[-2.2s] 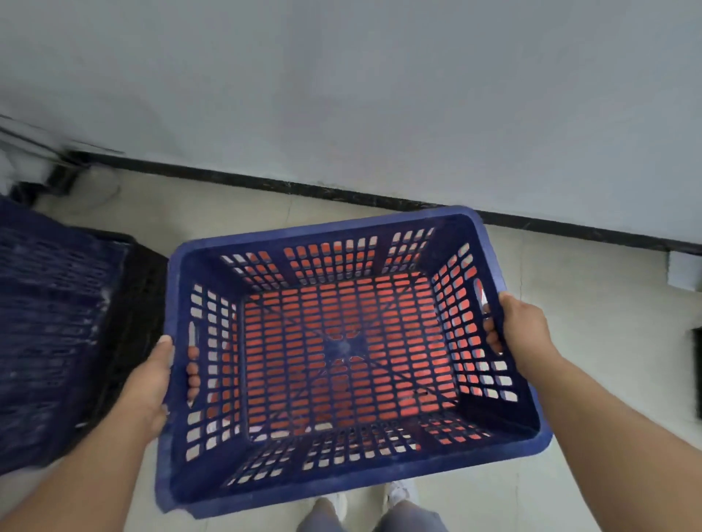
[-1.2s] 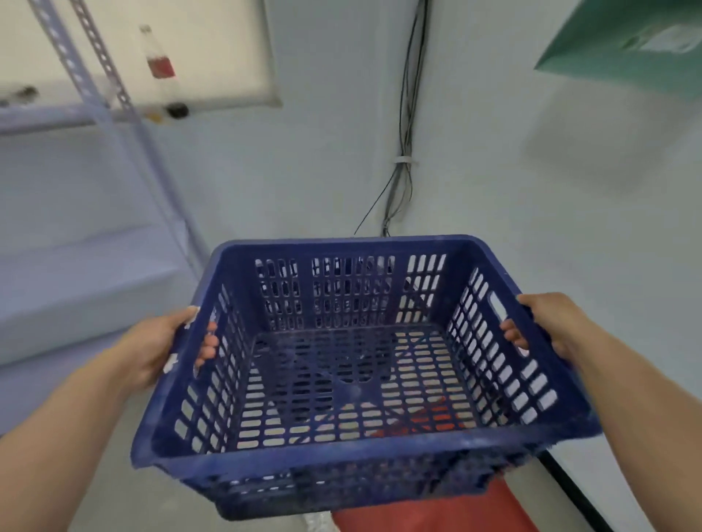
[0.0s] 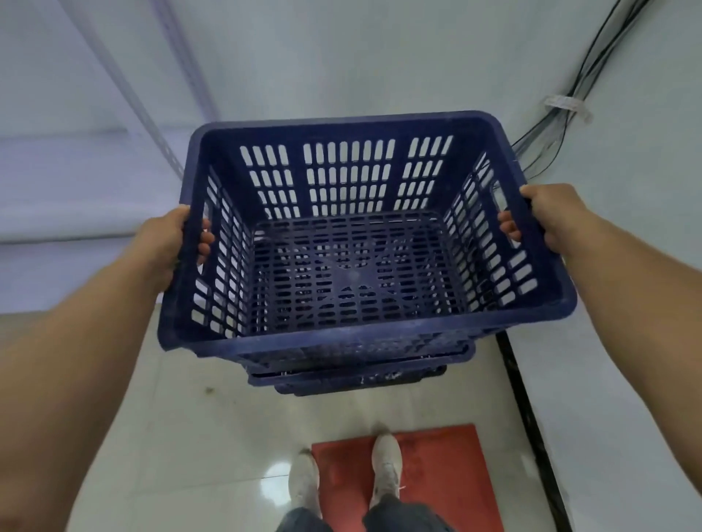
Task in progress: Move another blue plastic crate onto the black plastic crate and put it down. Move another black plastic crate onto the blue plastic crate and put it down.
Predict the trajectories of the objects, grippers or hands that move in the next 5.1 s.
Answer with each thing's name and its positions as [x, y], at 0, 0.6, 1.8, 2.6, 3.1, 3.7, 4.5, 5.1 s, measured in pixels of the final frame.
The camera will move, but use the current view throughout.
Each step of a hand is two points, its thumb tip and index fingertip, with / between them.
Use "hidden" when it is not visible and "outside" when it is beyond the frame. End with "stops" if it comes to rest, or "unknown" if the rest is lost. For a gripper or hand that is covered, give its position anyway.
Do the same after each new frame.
blue plastic crate: [356, 250] [357, 262] [358, 261] [326, 287] [326, 287] [326, 287] hidden hidden
left hand: [195, 209]/[211, 226] [201, 223]/[219, 243] [192, 225]/[212, 252] [282, 216]/[280, 195] [454, 323]/[460, 292] outside unknown
right hand: [522, 192]/[513, 199] [508, 209]/[502, 222] [504, 210]/[502, 215] [471, 224]/[475, 223] [561, 389]/[567, 376] outside unknown

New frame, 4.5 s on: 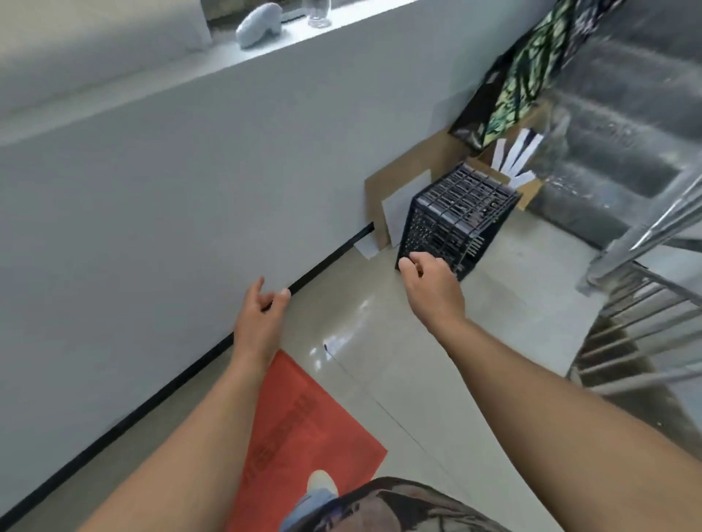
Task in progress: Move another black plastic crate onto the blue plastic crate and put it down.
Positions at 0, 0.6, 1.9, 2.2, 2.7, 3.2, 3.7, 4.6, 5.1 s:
black plastic crate: [455, 223] [455, 223] [455, 223] [448, 217] [448, 222] [431, 256] [396, 300] [383, 330] [316, 399]
left hand: [284, 289]/[261, 273] [401, 219]/[377, 207] [464, 194]/[443, 195] [459, 209]/[440, 212] [434, 229]/[416, 233] [376, 261]/[363, 266] [340, 314]/[329, 315] [306, 368]/[310, 372] [217, 455]/[225, 457]
right hand: [407, 256]/[408, 251] [518, 215]/[515, 211] [511, 182]/[498, 177] [500, 203]/[484, 202] [475, 225]/[470, 222] [427, 224]/[431, 224] [394, 244]/[401, 251] [401, 267]/[405, 282] [351, 331]/[352, 334]

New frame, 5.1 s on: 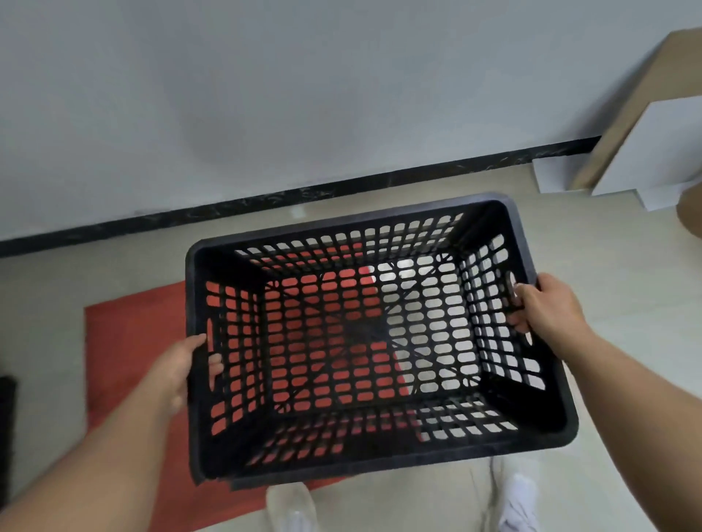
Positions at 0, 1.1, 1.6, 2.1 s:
black plastic crate: [373, 335] [228, 380] [228, 378] [157, 398]
left hand: [206, 337]/[218, 344] [72, 408]/[106, 407] [72, 407]/[103, 407] outside
right hand: [516, 286]/[513, 291] [360, 332]/[345, 341] [360, 338]/[349, 349] [332, 291]/[317, 306]

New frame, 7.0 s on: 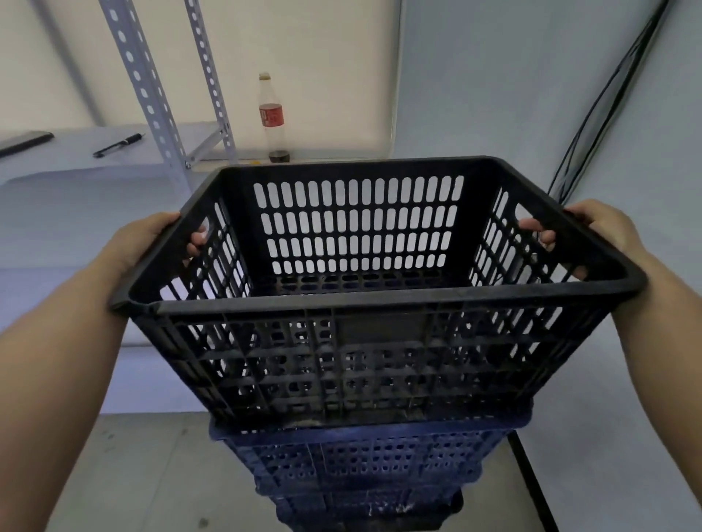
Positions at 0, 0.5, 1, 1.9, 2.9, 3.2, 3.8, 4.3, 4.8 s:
black plastic crate: [371, 294] [363, 295] [368, 303] [376, 316] [370, 341] [363, 342] [368, 321] [374, 302] [383, 305]

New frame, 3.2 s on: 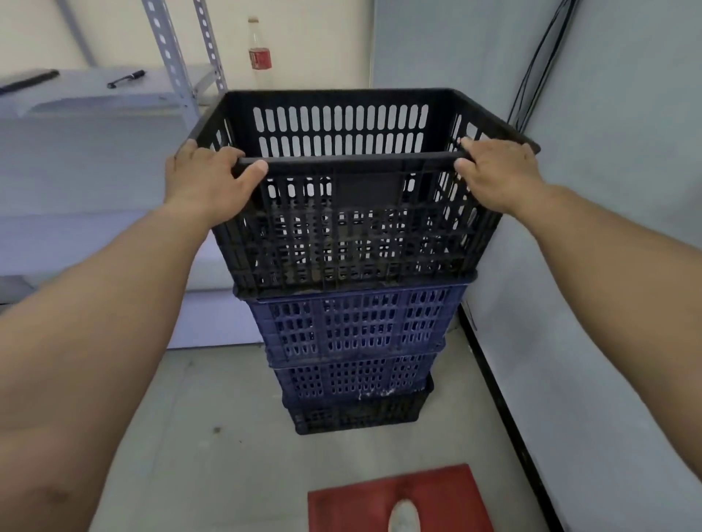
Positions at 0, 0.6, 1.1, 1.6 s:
left hand: [261, 158]/[237, 158] [235, 131]/[225, 151] [209, 132]/[205, 131] [215, 130]/[210, 124]
right hand: [461, 160]/[463, 149] [483, 128]/[488, 133] [490, 127]/[486, 120] [482, 130]/[478, 128]

